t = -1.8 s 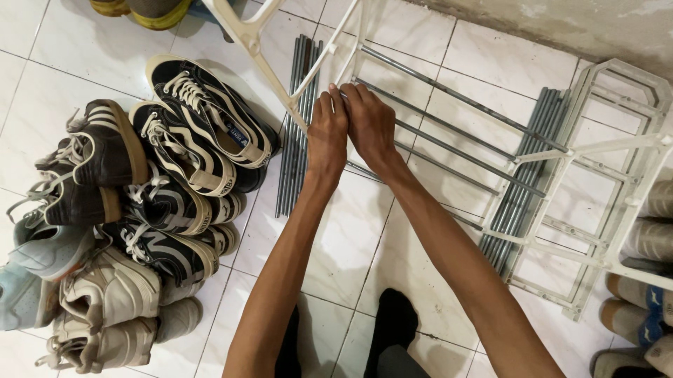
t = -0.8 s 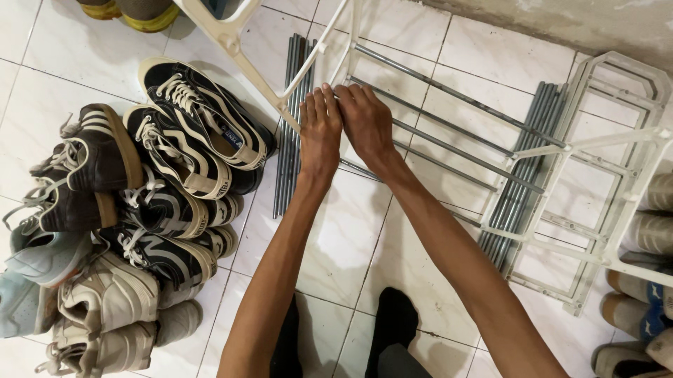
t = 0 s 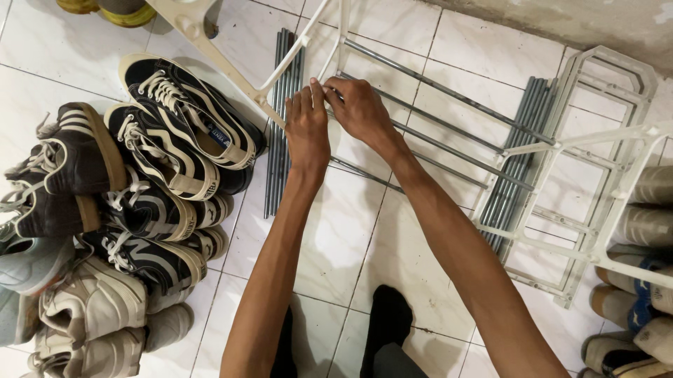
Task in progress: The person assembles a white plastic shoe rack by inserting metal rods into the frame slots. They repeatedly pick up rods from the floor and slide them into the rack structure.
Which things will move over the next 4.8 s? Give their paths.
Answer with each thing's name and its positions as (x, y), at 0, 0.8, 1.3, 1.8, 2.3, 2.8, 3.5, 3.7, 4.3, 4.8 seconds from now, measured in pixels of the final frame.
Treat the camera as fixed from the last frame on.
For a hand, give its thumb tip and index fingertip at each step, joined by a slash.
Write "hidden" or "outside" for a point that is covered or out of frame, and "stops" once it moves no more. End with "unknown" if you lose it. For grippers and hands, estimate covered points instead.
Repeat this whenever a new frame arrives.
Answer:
white plastic shoe rack: (419, 142) (418, 141) (417, 142) (419, 144) (418, 146) (420, 142) (416, 144) (427, 145) (449, 148) (447, 141)
gray metal rod: (426, 138) (425, 136) (423, 139) (425, 141) (426, 141) (428, 140) (430, 144) (448, 156) (447, 162) (441, 144)
left hand: (312, 119)/(311, 79) (313, 118)/(311, 81) (312, 118)/(311, 79) (313, 122)/(310, 81) (310, 126)/(310, 81) (310, 118)/(308, 77) (327, 104)/(324, 76) (375, 106)/(377, 100) (500, 187)/(514, 175) (527, 179)/(533, 171)
right hand: (323, 90)/(324, 91) (327, 97)/(324, 88) (325, 90)/(326, 89) (329, 97)/(327, 87) (327, 95)/(327, 90) (324, 89)/(328, 95) (346, 106)/(350, 98) (390, 113)/(396, 114) (511, 194)/(524, 178) (519, 210)/(545, 186)

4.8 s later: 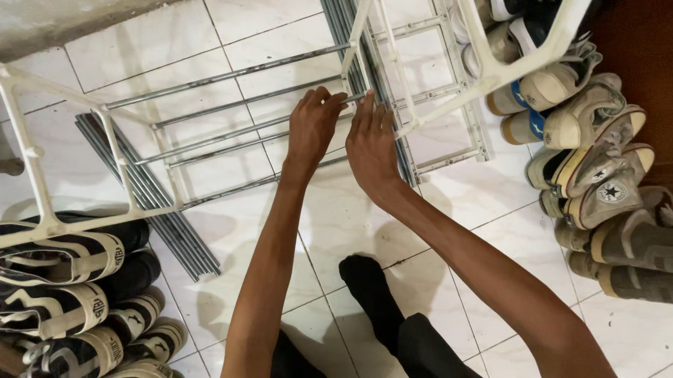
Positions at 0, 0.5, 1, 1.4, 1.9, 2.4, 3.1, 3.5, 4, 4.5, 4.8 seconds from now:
gray metal rod: (250, 129) (240, 126) (248, 136) (254, 130) (251, 133) (254, 133) (248, 133) (253, 132) (250, 139) (246, 137) (264, 136)
left hand: (345, 105)/(343, 96) (348, 92)/(342, 85) (346, 85)/(336, 88) (351, 89)/(350, 79) (349, 81)/(348, 82) (351, 84)/(354, 79) (348, 82)/(351, 77) (348, 83)/(349, 78) (347, 83)/(350, 79) (350, 87)/(347, 78) (342, 79)/(340, 80)

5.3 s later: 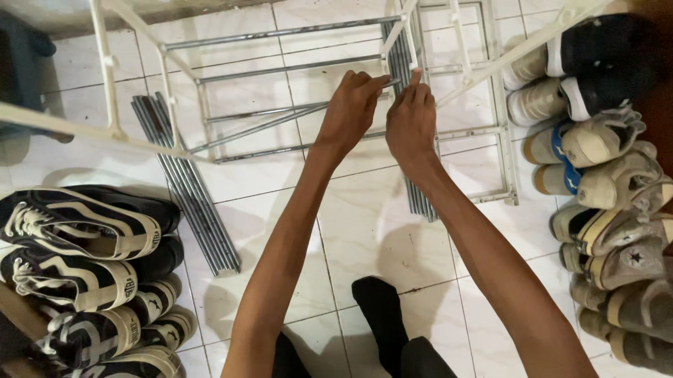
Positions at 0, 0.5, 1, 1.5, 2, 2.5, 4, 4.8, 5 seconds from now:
white plastic shoe rack: (300, 92) (293, 89) (287, 84) stops
gray metal rod: (297, 117) (275, 111) (318, 104) (329, 133) (290, 158) (200, 216) (160, 196) stops
left hand: (378, 93)/(385, 79) (370, 103)/(376, 91) (342, 108)/(345, 104) (359, 134)/(360, 133) (302, 158)/(301, 154) (202, 222)/(194, 211) (185, 223)/(170, 215) (192, 228)/(177, 214) (190, 221)/(178, 209)
right hand: (402, 108)/(411, 87) (379, 104)/(381, 81) (417, 129)/(416, 121) (375, 143)/(378, 126) (341, 149)/(331, 140) (218, 185)/(206, 182) (176, 198)/(158, 179) (170, 200)/(159, 183) (179, 190)/(180, 186)

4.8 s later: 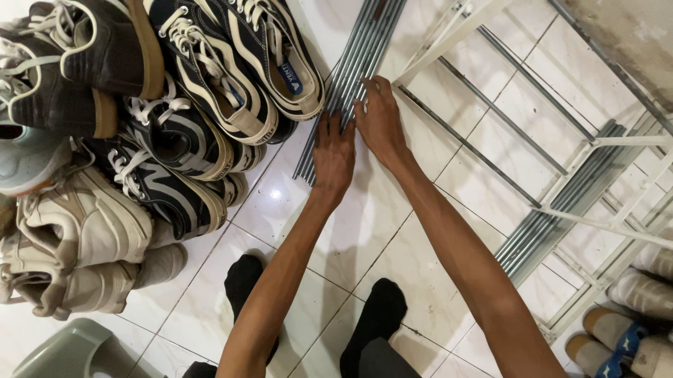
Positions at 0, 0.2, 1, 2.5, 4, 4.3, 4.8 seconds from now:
white plastic shoe rack: (510, 105) (510, 105) (510, 105) (470, 146) (457, 145) stops
gray metal rod: (612, 63) (612, 63) (612, 63) (533, 105) (506, 103) stops
left hand: (344, 139)/(349, 118) (352, 133)/(357, 115) (445, 134)/(462, 105) (417, 78)/(436, 29) (516, 97)/(537, 96) (518, 96)/(530, 95) (541, 105)/(549, 93)
right hand: (358, 102)/(364, 80) (372, 101)/(374, 98) (435, 140)/(434, 139) (448, 33)/(452, 40) (536, 106)/(541, 105) (538, 105)/(542, 108) (532, 105)/(527, 120)

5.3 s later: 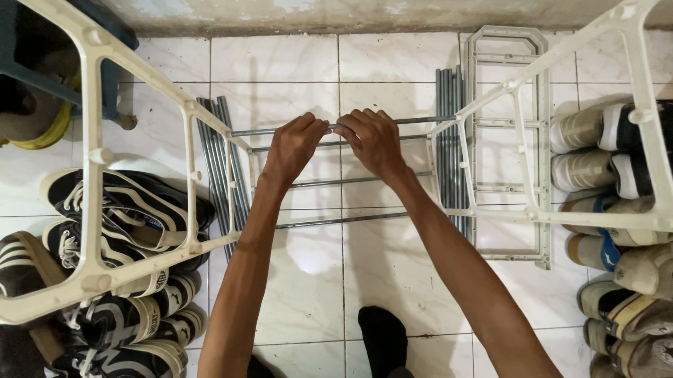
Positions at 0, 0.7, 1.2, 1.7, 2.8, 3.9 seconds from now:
white plastic shoe rack: (343, 170) (347, 172) (347, 173) (347, 196) (345, 167) (336, 175)
gray metal rod: (342, 126) (345, 128) (345, 127) (342, 140) (344, 124) (337, 120)
left hand: (323, 130)/(324, 125) (333, 130)/(329, 122) (323, 131)/(328, 123) (325, 142)/(328, 137) (327, 126)/(328, 121) (247, 159)/(215, 133)
right hand: (335, 129)/(343, 127) (336, 129)/(341, 127) (332, 131)/(337, 126) (335, 139)/(339, 142) (334, 126)/(339, 123) (255, 138)/(253, 121)

